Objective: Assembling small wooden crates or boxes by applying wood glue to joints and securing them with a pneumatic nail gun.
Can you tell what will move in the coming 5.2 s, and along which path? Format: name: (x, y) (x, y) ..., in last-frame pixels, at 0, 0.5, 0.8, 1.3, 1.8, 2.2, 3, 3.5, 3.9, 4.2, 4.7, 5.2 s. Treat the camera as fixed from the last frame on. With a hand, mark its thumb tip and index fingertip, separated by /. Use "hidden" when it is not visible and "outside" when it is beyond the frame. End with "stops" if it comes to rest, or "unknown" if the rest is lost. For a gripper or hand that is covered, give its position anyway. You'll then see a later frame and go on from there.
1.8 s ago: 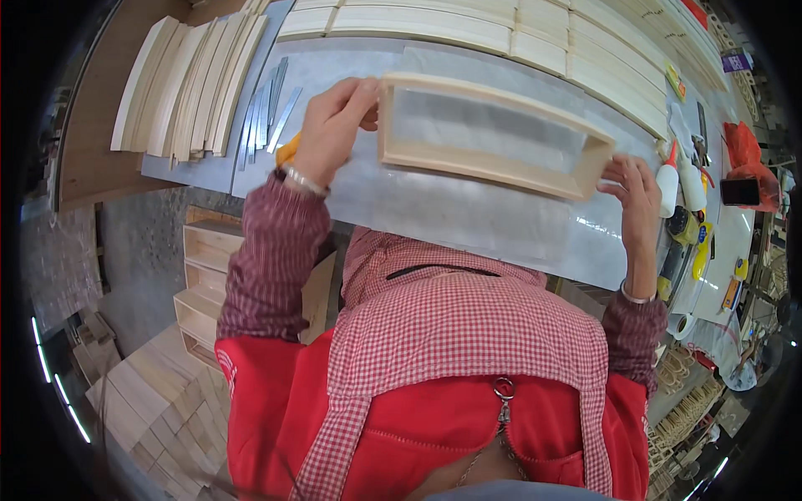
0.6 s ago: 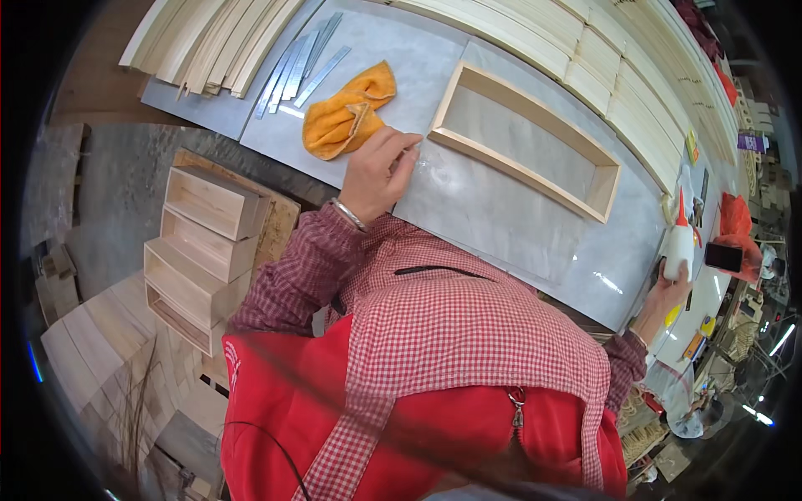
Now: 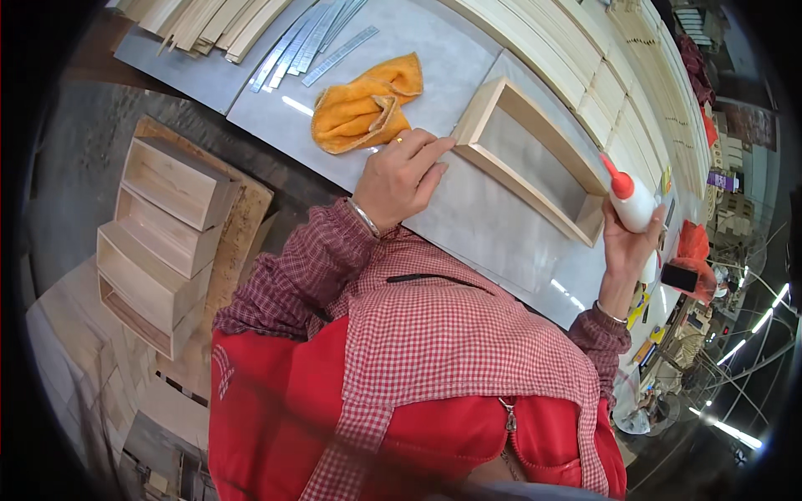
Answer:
white glue bottle with red nozzle: (632, 200) (604, 182) (597, 179) (582, 173) (590, 153) (598, 131) (622, 199) (632, 241) (625, 251) (614, 269) (606, 265) (556, 185)
left hand: (437, 164)/(451, 140) (437, 168)/(451, 145) (437, 167)/(449, 144) (432, 168)/(445, 146) (429, 168)/(444, 147) (427, 170)/(443, 148) (417, 166)/(435, 147) (409, 160)/(423, 144) (407, 157)/(420, 143) (408, 155)/(421, 141) (415, 159)/(431, 141) (420, 165)/(439, 143)
right hand: (657, 205)/(641, 189) (630, 181)/(616, 163) (623, 178)/(613, 156) (608, 170)/(606, 146) (615, 149)/(616, 131) (622, 127)/(625, 115) (646, 201)/(650, 190) (655, 246)/(659, 238) (650, 259)/(653, 251) (637, 278)/(644, 268) (632, 276)/(636, 259) (592, 196)/(603, 175)

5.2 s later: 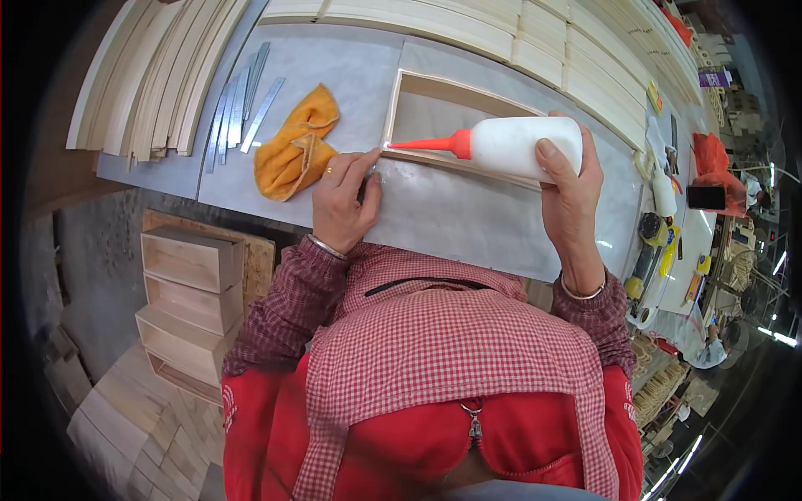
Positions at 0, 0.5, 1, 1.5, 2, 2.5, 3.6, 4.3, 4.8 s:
white glue bottle with red nozzle: (520, 147) (570, 177) (627, 231) (641, 240) (659, 208) (644, 211) stops
pair of flat wooden boards: hidden hidden hidden hidden hidden hidden (657, 351) (526, 203) (544, 155)
left hand: (370, 180)/(376, 154) (368, 179)/(374, 153) (361, 174)/(367, 153) (351, 175)/(357, 154) (353, 174)/(358, 155) (355, 175)/(360, 156) (347, 174)/(349, 151) (508, 249)/(552, 182) (510, 203)/(559, 150)
right hand: (540, 147)/(551, 118) (584, 177)/(594, 152) (637, 236)/(645, 223) (645, 245)/(649, 236) (649, 206)/(662, 223) (630, 329)/(635, 344) (634, 351)/(635, 363) (542, 251)/(567, 204) (591, 207)/(606, 188)

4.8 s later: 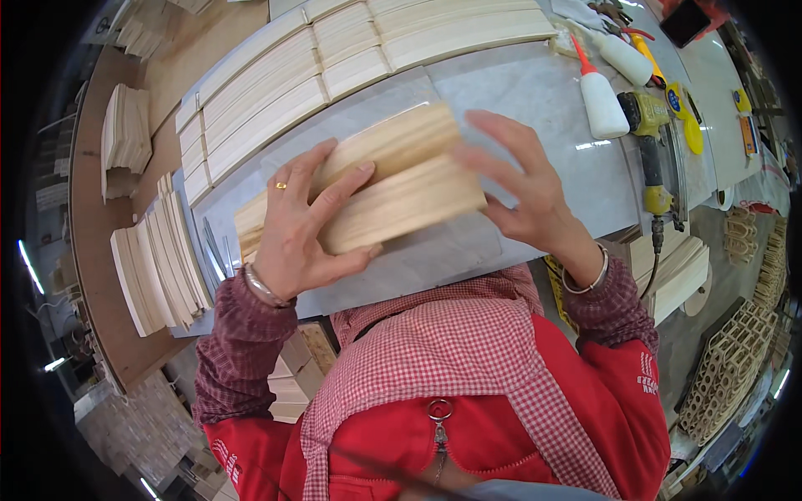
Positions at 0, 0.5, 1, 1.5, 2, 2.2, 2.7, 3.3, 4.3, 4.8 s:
rectangular wooden box frame: (353, 179) (353, 179) (353, 179) (353, 179) (353, 179) (353, 179) (353, 179) (421, 150) (425, 158) (422, 151)
pair of flat wooden boards: (363, 185) (331, 214) (337, 167) (362, 173) (368, 169) (370, 169) (379, 165) (388, 162) (367, 182) (372, 185)
left hand: (367, 248)/(370, 170) (420, 256)/(422, 166) (401, 186)/(401, 123) (425, 191)/(435, 132) (415, 197)/(425, 139) (417, 201)/(425, 139) (416, 202)/(424, 139) (413, 211)/(420, 147) (424, 231)/(419, 172) (417, 230)/(414, 170)
right hand: (473, 179)/(465, 149) (438, 183)/(441, 197) (484, 171)/(471, 166) (479, 176)/(466, 163) (474, 187)/(465, 171) (475, 189)/(465, 173) (470, 192)/(464, 171) (463, 200)/(460, 175) (444, 186)/(439, 153) (445, 180)/(437, 150)

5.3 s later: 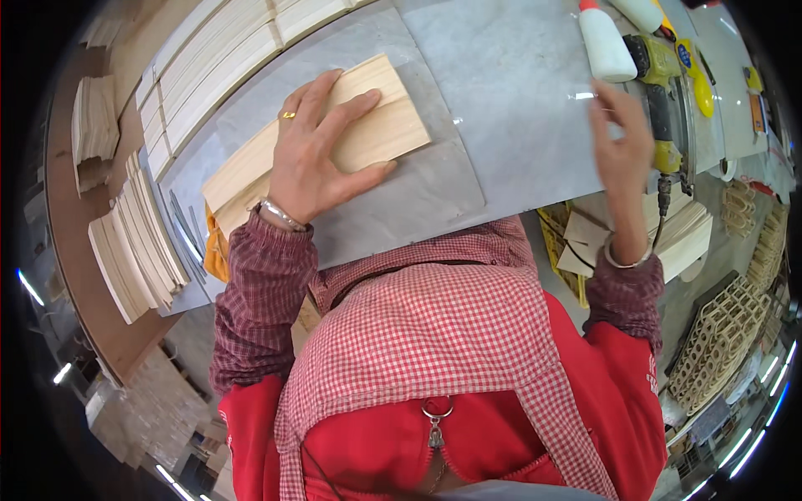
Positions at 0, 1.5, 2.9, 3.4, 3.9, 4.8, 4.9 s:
pair of flat wooden boards: (316, 144) (333, 142) (316, 156) stops
yellow pneumatic nail gun: (659, 90) (447, 3) (471, 13) (496, 59) (498, 68) (527, 142) (529, 137)
left hand: (384, 163)/(379, 97) (419, 148)/(411, 87) (406, 150)/(396, 93) (407, 150)/(396, 94) (407, 151)/(394, 95) (406, 144)/(392, 87) (400, 147)/(383, 85)
right hand: (593, 109)/(595, 84) (505, 52)/(515, 19) (528, 71)/(522, 27) (556, 121)/(546, 77) (561, 134)/(548, 91) (554, 221)/(561, 172) (555, 216)/(561, 168)

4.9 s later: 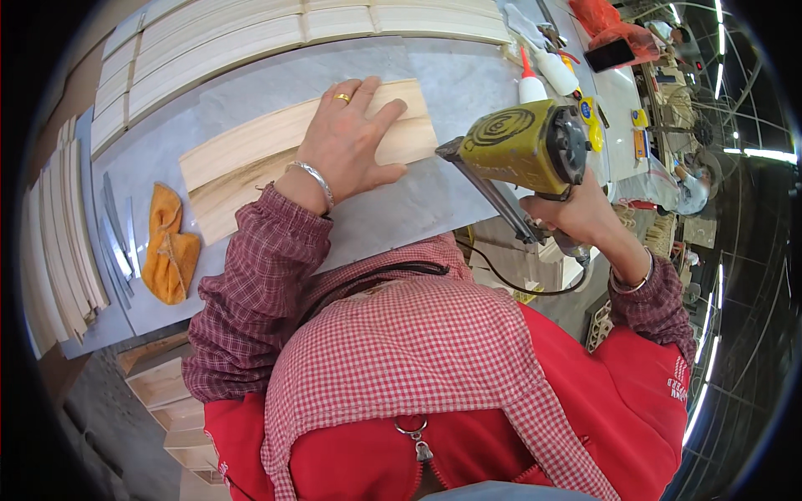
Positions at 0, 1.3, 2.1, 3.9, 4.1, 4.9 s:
pair of flat wooden boards: (305, 155) (319, 146) (332, 153) (339, 129) (338, 128) (336, 137)
yellow pneumatic nail gun: (526, 153) (445, 178) (427, 103) (240, 65) (243, 66) (314, 85)
left hand: (395, 160)/(402, 104) (292, 192)/(289, 121) (299, 200)/(294, 122) (316, 193)/(305, 161) (316, 193)/(307, 162) (319, 200)/(314, 177)
right hand: (531, 207)/(530, 177) (453, 252)/(451, 208) (436, 186)/(440, 163) (280, 110)/(277, 69) (281, 114)/(282, 69) (373, 104)/(334, 90)

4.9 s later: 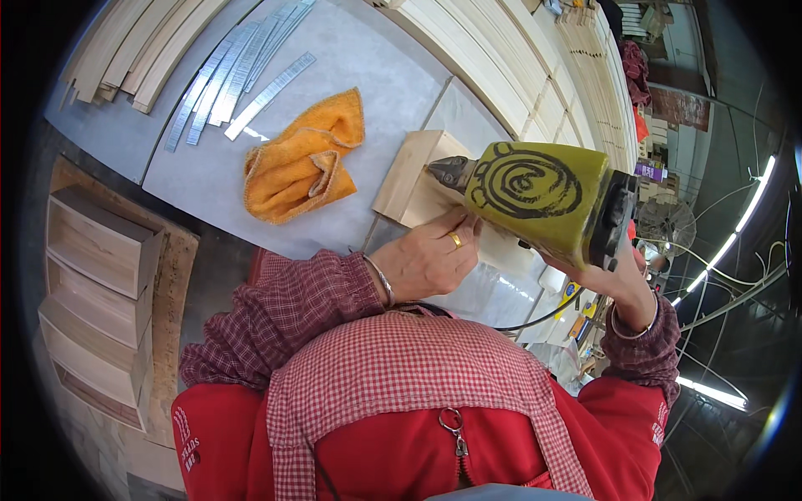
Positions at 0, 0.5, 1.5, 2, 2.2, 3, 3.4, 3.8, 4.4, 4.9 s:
rectangular wooden box frame: (401, 178) (401, 178) (401, 178) hidden hidden hidden (452, 221) (454, 227) (455, 220) (491, 187)
pair of flat wooden boards: (466, 207) (461, 203) (455, 188) (450, 198) (450, 198) (431, 184) (441, 221) (430, 218) (424, 191) (491, 159)
yellow pneumatic nail gun: (539, 200) (535, 210) (522, 266) (597, 302) (578, 310) (558, 310) stops
left hand: (464, 256)/(476, 240) (460, 256)/(470, 243) (436, 273)/(444, 267) (359, 235)/(386, 210) (355, 218)/(373, 180) (332, 208)/(330, 169) (385, 169)/(388, 144) (372, 193)/(377, 164) (340, 230)/(343, 211) (432, 292)/(432, 262)
right hand: (557, 248)/(554, 224) (546, 264)/(551, 233) (529, 308)/(545, 283) (578, 314)/(584, 311) (561, 318)/(568, 318) (508, 280)/(522, 255) (536, 259)/(537, 235) (520, 262)/(517, 240) (527, 246)/(528, 224) (529, 237)/(526, 222)

